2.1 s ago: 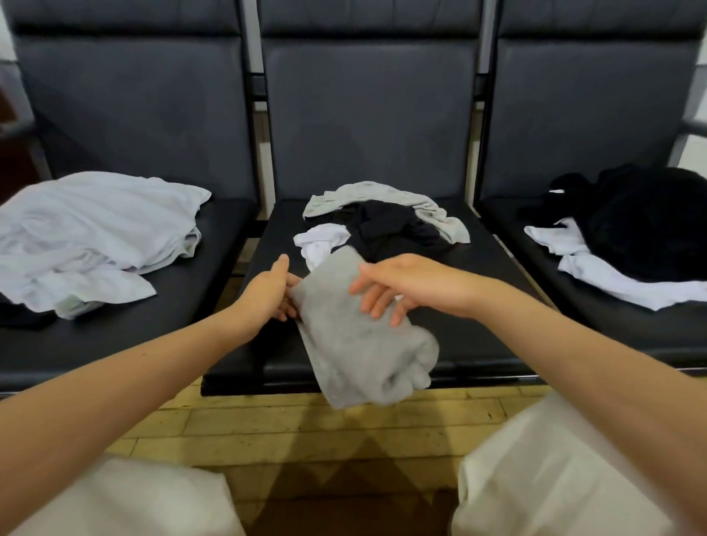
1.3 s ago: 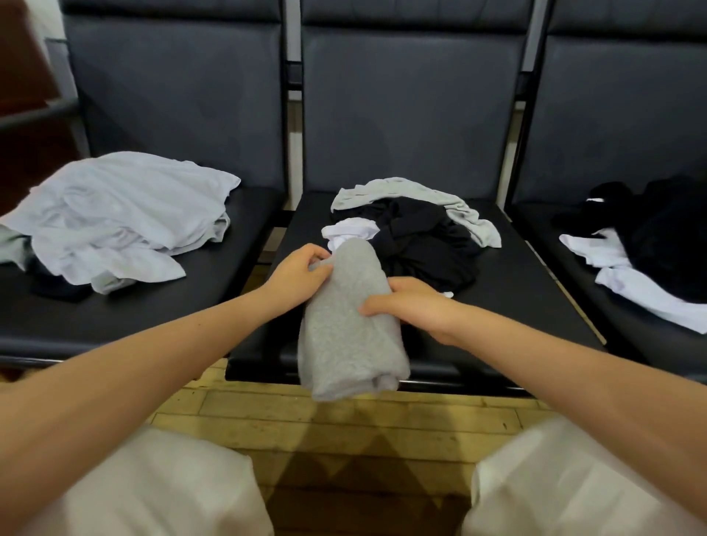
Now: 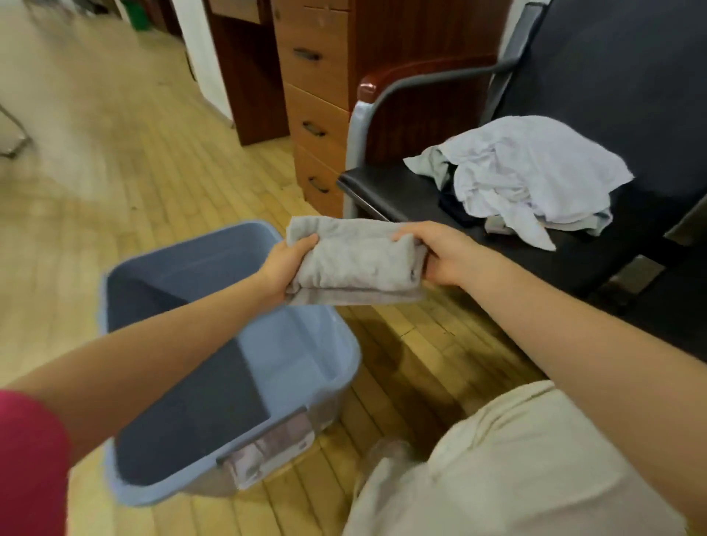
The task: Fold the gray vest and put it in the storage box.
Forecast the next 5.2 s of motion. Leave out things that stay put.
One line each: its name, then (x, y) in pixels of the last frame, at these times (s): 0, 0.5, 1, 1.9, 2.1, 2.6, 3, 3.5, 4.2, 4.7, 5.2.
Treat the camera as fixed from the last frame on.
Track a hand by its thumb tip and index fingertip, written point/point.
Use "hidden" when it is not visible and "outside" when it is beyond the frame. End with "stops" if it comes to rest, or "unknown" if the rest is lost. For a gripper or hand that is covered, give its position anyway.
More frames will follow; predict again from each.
gray vest: (356, 261) (257, 368) (268, 418) hidden hidden hidden hidden hidden hidden hidden hidden
left hand: (316, 235)/(321, 244) (227, 349)/(219, 362) (226, 417)/(222, 427) outside outside outside outside outside outside outside outside
right hand: (387, 241)/(392, 242) (283, 346)/(283, 341) (295, 370)/(300, 374) outside outside outside outside outside outside outside outside

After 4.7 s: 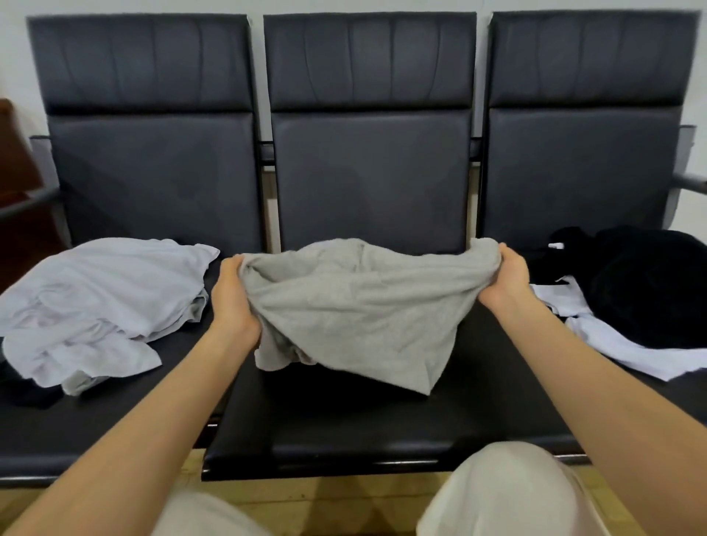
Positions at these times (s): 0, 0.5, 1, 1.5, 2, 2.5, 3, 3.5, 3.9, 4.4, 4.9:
gray vest: (365, 309) (366, 331) (361, 330) (378, 334) (370, 350) (357, 344) (396, 361) (392, 362) (396, 359) (386, 367) (380, 373)
left hand: (251, 254)/(260, 265) (281, 312)/(283, 328) (282, 269)/(289, 283) (291, 271)/(301, 289) (290, 315)/(291, 329) (269, 300)/(278, 306) (327, 337)/(304, 359) (328, 336)/(300, 350) (337, 305)/(339, 322) (304, 353)/(304, 374) (287, 322)/(301, 302)
right hand: (496, 248)/(472, 244) (446, 284)/(443, 292) (387, 251)/(383, 264) (448, 254)/(455, 277) (376, 265)/(383, 277) (375, 264)/(368, 269) (473, 302)/(474, 303) (452, 281)/(441, 286) (460, 277)/(445, 280) (467, 339)/(460, 347) (479, 293)/(457, 297)

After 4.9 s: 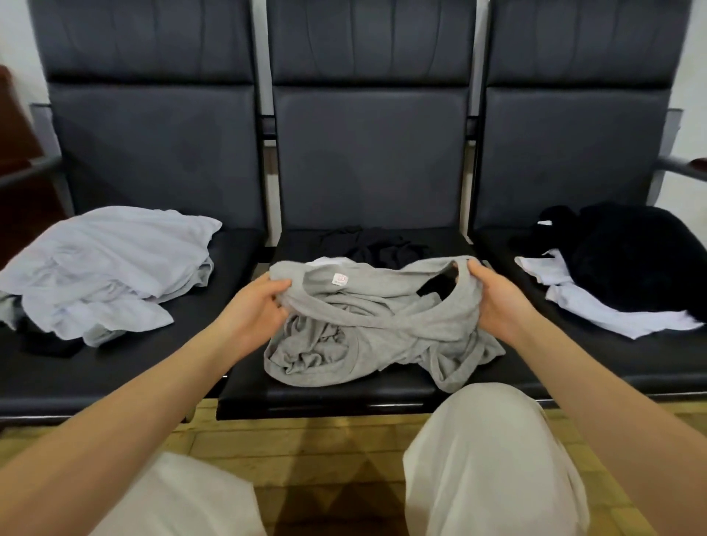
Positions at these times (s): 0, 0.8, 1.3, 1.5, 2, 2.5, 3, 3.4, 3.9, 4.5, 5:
gray vest: (378, 326) (381, 216) outside (392, 25) (360, 266) (365, 325) (368, 343) (366, 321) (371, 323) (370, 307) (371, 328)
left hand: (293, 279)/(306, 263) outside outside outside (289, 141)/(290, 144) (304, 236)/(298, 249) (284, 270)/(288, 286) (244, 252)/(250, 261) (291, 304)/(272, 326) (240, 263)/(250, 259) (278, 332)/(270, 342)
right hand: (470, 258)/(450, 259) outside outside outside (424, 150)/(424, 152) (409, 225)/(409, 230) (425, 255)/(425, 259) (457, 225)/(456, 238) (439, 287)/(452, 309) (483, 251)/(471, 252) (446, 329)/(448, 329)

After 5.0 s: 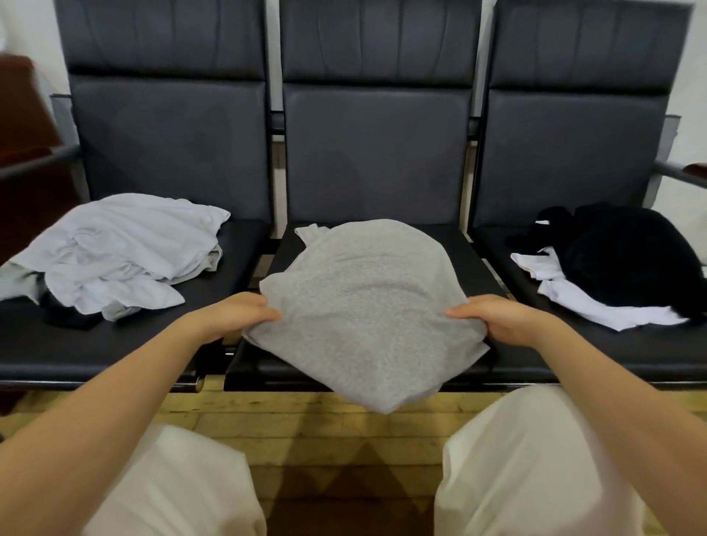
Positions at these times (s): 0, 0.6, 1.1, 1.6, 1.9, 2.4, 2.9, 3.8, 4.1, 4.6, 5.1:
gray vest: (370, 313) (371, 340) (371, 328) (371, 319) (374, 314) (368, 317) (357, 307) (369, 295) (373, 331) (374, 334) (376, 304)
left hand: (283, 313)/(276, 322) (270, 319)/(261, 319) (308, 255)/(304, 275) (289, 231)/(304, 237) (274, 212)/(271, 228) (299, 233)/(287, 248) (307, 224)/(306, 230) (296, 159)/(307, 158) (316, 278)/(311, 293) (338, 262)/(324, 264) (320, 207)/(310, 210)
right hand: (440, 313)/(443, 316) (470, 325)/(480, 330) (440, 248)/(438, 264) (443, 236)/(434, 244) (465, 218)/(465, 222) (424, 221)/(422, 227) (369, 228)/(379, 237) (422, 154)/(434, 165) (407, 246)/(413, 265) (394, 256)/(412, 264) (407, 209)/(415, 210)

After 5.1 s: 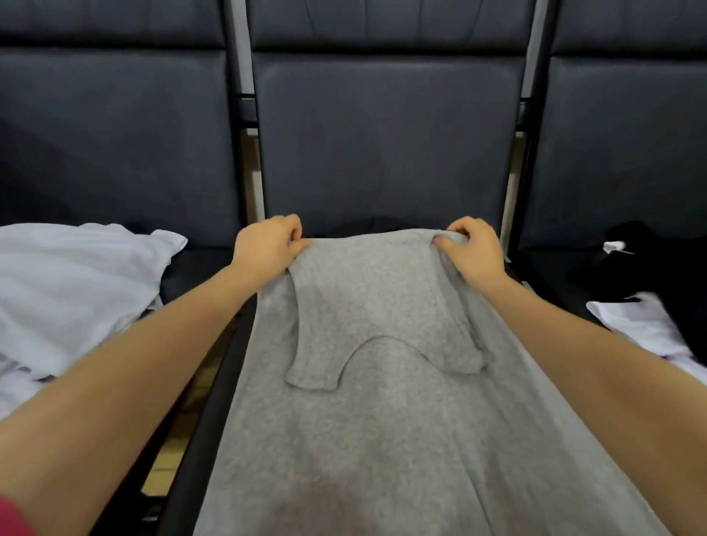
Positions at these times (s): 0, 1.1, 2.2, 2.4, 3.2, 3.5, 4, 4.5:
gray vest: (392, 387) (397, 402) (382, 361) (391, 363) (402, 436) (390, 412) (384, 338) (384, 340)
left hand: (308, 235)/(293, 241) (332, 434)/(324, 436) (338, 392)/(320, 418) (305, 367)/(274, 403) (303, 462)/(290, 497) (248, 384)/(255, 391) (291, 251)/(264, 266) (275, 301)/(236, 304)
right hand: (436, 236)/(446, 238) (439, 459)/(465, 471) (509, 379)/(508, 398) (547, 381)/(531, 388) (519, 478)/(570, 525) (545, 385)/(547, 406) (510, 268)/(523, 287) (484, 311)/(508, 344)

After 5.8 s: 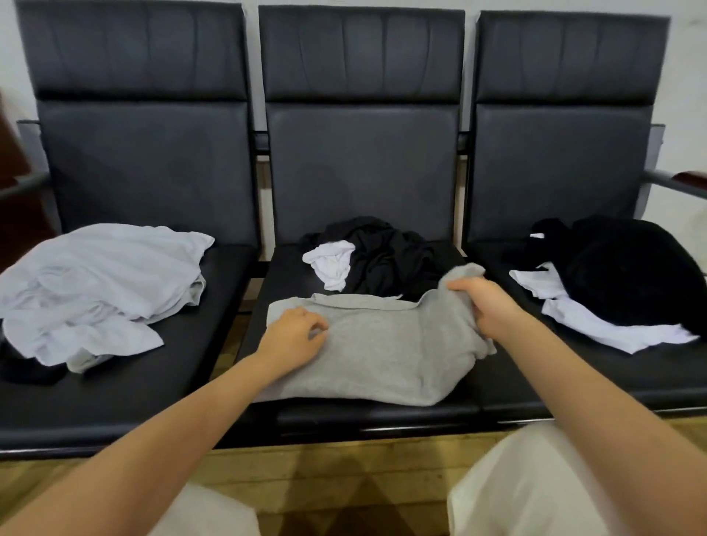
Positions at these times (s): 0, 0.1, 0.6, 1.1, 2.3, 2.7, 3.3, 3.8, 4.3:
gray vest: (376, 348) (369, 349) (356, 353) (356, 352) (356, 349) (347, 351) (347, 301) (291, 260) (258, 272)
left hand: (325, 331)/(326, 327) (324, 333)/(324, 328) (349, 311)/(326, 330) (356, 299)/(363, 302) (331, 308)/(324, 321) (316, 315)/(304, 312) (300, 266)/(341, 292) (257, 236)/(279, 235) (215, 248)/(247, 245)
right hand: (442, 288)/(445, 288) (419, 288)/(418, 288) (406, 326)/(431, 332) (390, 326)/(420, 339) (375, 316)/(379, 320) (341, 358)/(377, 341) (352, 285)/(350, 270) (331, 282)/(328, 291) (286, 289)/(276, 290)

